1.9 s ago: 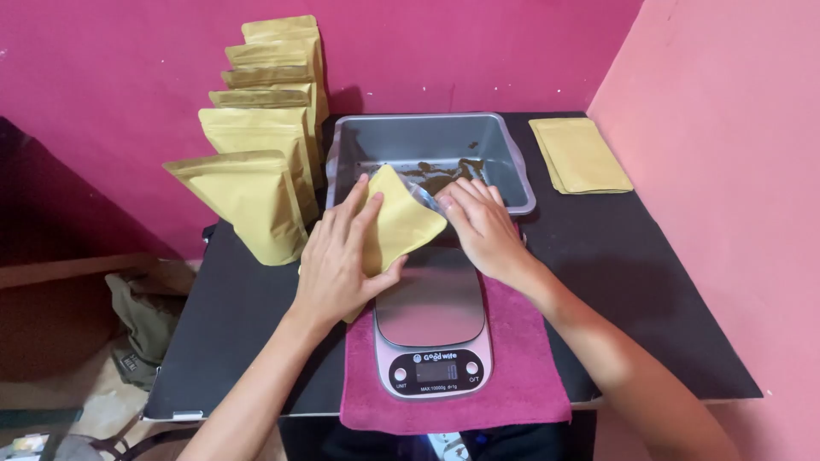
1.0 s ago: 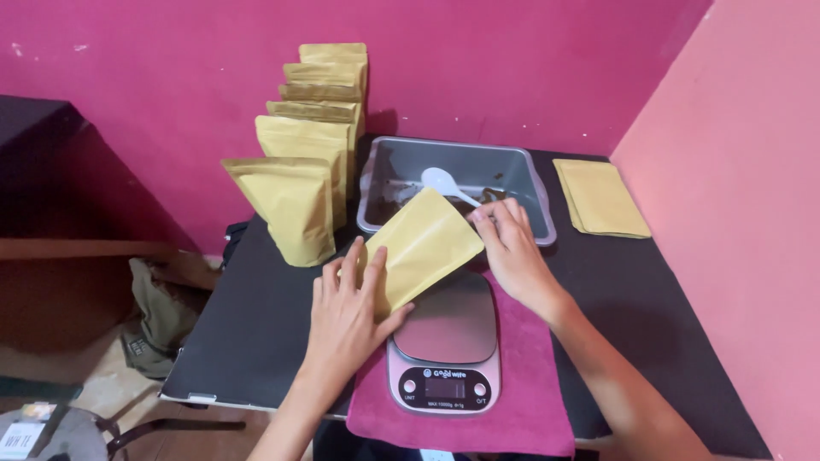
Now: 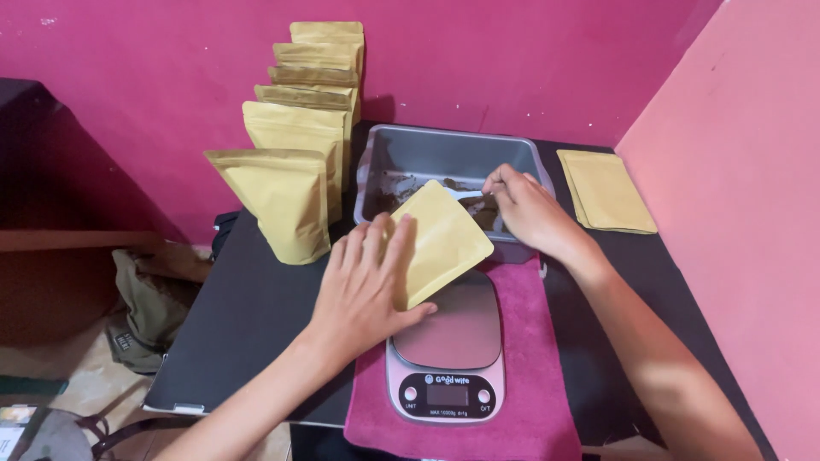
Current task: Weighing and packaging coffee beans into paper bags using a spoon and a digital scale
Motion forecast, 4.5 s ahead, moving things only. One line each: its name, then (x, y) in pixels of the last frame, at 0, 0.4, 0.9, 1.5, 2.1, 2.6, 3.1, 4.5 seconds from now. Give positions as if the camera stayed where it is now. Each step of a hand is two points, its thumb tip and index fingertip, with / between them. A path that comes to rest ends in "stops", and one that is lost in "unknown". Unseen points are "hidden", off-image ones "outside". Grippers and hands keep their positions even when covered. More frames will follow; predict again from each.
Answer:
yellow kraft paper pouch: (429, 250) (389, 228) (374, 222) (389, 232) (389, 238) (390, 240) (385, 237) (392, 242)
white plastic spoon: (461, 193) (443, 176) (440, 180) (456, 180) (473, 180) (478, 190) (479, 186) (476, 171)
left hand: (435, 313)/(407, 220) (399, 273)/(358, 187) (386, 261)/(336, 192) (399, 270)/(360, 202) (398, 280)/(365, 204) (398, 280)/(367, 207) (395, 274)/(363, 205) (394, 269)/(369, 207)
right hand: (492, 189)/(487, 192) (473, 168)/(463, 169) (464, 175)/(445, 177) (438, 206)/(421, 206) (508, 160)/(489, 158) (508, 169)/(493, 169) (509, 162)/(495, 163) (504, 149)/(492, 145)

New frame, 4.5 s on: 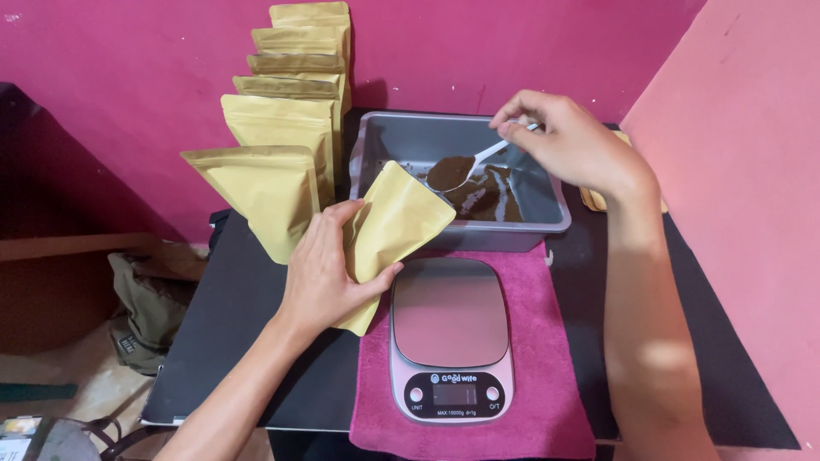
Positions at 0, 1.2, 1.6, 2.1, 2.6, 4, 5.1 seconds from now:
yellow kraft paper pouch: (389, 238) (382, 233) (356, 210) (448, 256) stops
white plastic spoon: (477, 159) (447, 158) (466, 187) hidden hidden hidden hidden
left hand: (394, 267)/(363, 203) (393, 264)/(350, 203) (352, 253)/(308, 187) (460, 327)/(405, 219) (382, 268)/(373, 220) (380, 242)/(380, 230) (379, 241)/(379, 232)
right hand: (506, 134)/(493, 129) (499, 134)/(477, 138) (516, 181)/(501, 184) (488, 207)/(497, 209) (487, 208)/(501, 217) stops

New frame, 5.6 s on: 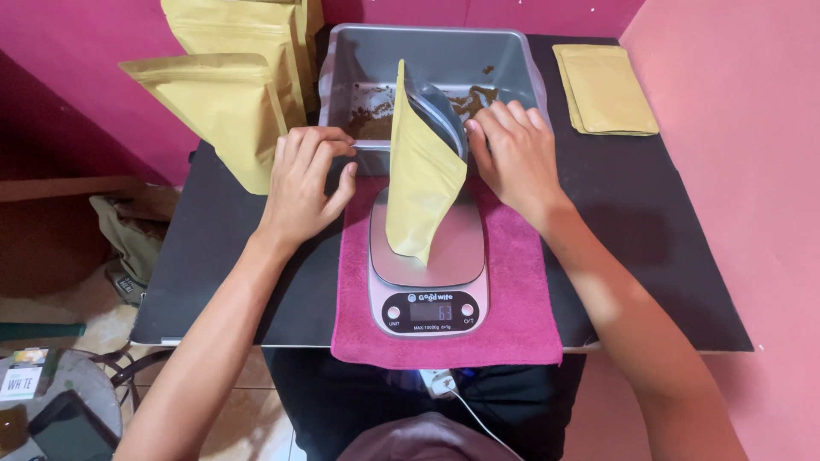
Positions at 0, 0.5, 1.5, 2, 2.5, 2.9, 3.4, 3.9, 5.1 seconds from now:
left hand: (354, 162)/(352, 155) (353, 162)/(352, 155) (426, 256)/(391, 155) (428, 247)/(394, 163) (426, 256)/(398, 151) (425, 255)/(399, 150) (419, 254)/(392, 144) (364, 164)/(356, 147) (325, 159)/(315, 140)
right hand: (467, 125)/(482, 143) (468, 125)/(483, 144) (470, 125)/(483, 144) (472, 124)/(483, 143) (472, 124)/(482, 141) (472, 125)/(483, 143) (474, 125)/(483, 143) (471, 124)/(484, 144) (462, 69)/(459, 62)

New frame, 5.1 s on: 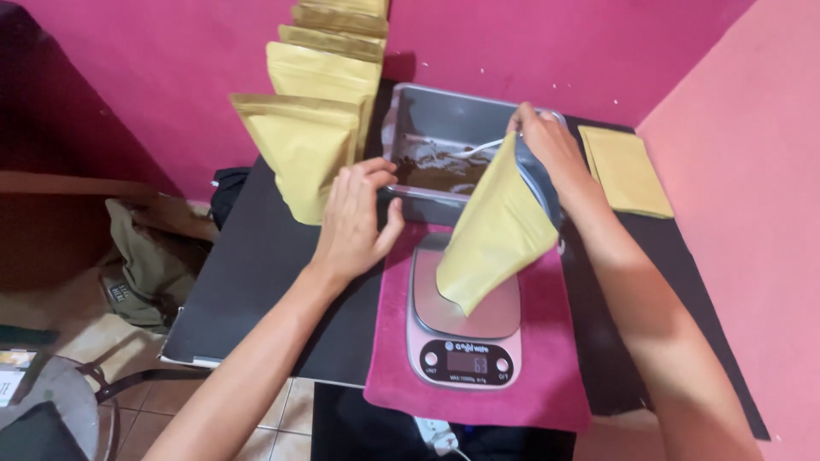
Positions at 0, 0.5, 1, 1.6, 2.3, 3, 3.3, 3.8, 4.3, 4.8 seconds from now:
yellow kraft paper pouch: (497, 230) (497, 230) (497, 230) (497, 230) (501, 235) (494, 232) (493, 220) (409, 215) (425, 217) (424, 215)
white plastic spoon: (471, 151) (448, 169) (457, 164) (527, 135) (533, 141) (530, 144) (532, 141) (531, 138) (523, 136) (493, 173)
left hand: (398, 199)/(395, 182) (404, 204)/(402, 187) (407, 208)/(409, 190) (417, 216)/(414, 197) (494, 297)/(471, 214) (488, 305)/(466, 215) (473, 287)/(449, 202) (410, 275)/(358, 214) (421, 272)/(372, 224) (420, 272)/(368, 225)
right hand: (520, 137)/(516, 130) (473, 157)/(460, 162) (490, 155)/(468, 152) (570, 116)/(554, 109) (567, 139)/(552, 126) (565, 136)/(554, 125) (567, 134)/(556, 124) (571, 127)/(556, 123) (575, 117)/(555, 115) (504, 159)/(478, 170)

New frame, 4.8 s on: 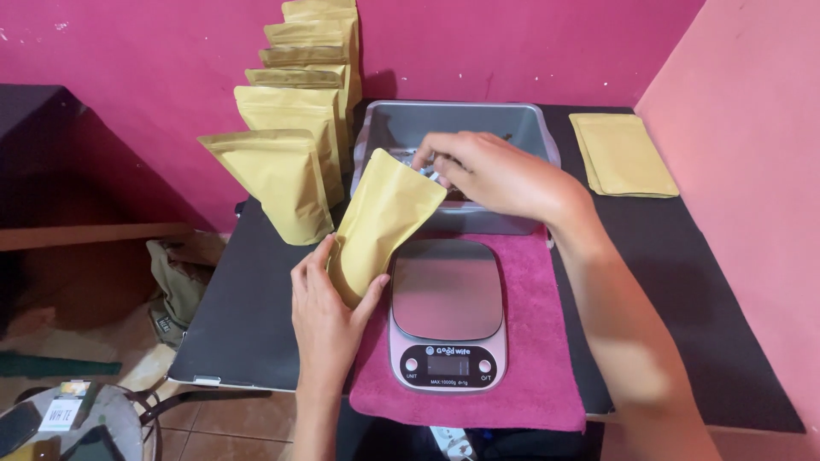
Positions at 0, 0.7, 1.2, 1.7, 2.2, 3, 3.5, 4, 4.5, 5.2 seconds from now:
white plastic spoon: (433, 175) (467, 122) (513, 155) (483, 160) (452, 164) (466, 157) (461, 166) (462, 159) (460, 141) (431, 153)
left hand: (384, 279)/(329, 239) (376, 279)/(316, 241) (383, 285)/(321, 238) (379, 288)/(320, 240) (377, 289)/(318, 242) (386, 287)/(313, 245) (394, 294)/(323, 247) (396, 295)/(326, 242) (385, 291)/(331, 246) (382, 288)/(332, 248)
right hand: (440, 161)/(420, 175) (541, 102)/(500, 110) (569, 147)/(537, 152) (443, 183)/(431, 196) (463, 147)/(455, 150) (475, 139)/(475, 147) (482, 151)/(472, 151) (478, 147)/(470, 152) (490, 123)/(479, 132) (444, 147)/(425, 157)

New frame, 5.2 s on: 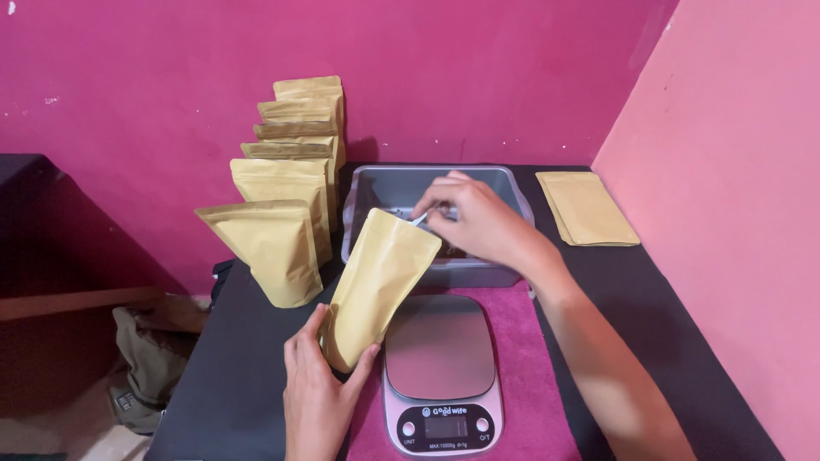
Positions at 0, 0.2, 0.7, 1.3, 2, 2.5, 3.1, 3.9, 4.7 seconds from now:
yellow kraft paper pouch: (379, 286) (379, 285) (379, 283) (379, 283) (379, 283) (381, 283) (379, 283) (374, 285) (385, 266)
white plastic spoon: (420, 219) (420, 216) (442, 194) (448, 192) (455, 189) (429, 217) (433, 222) (429, 208) (467, 249)
left hand: (376, 351)/(324, 311) (378, 352)/(323, 310) (380, 353)/(324, 310) (380, 355)/(325, 310) (382, 356)/(327, 309) (385, 356)/(329, 308) (385, 356)/(326, 309) (378, 354)/(322, 313) (408, 330)/(346, 283)
right hand: (432, 213)/(414, 223) (435, 210)/(416, 218) (476, 171)/(474, 183) (435, 231)/(421, 245) (506, 168)/(482, 177) (459, 196)/(435, 208) (462, 204)/(436, 208) (471, 182)/(448, 189) (503, 253)/(491, 254)

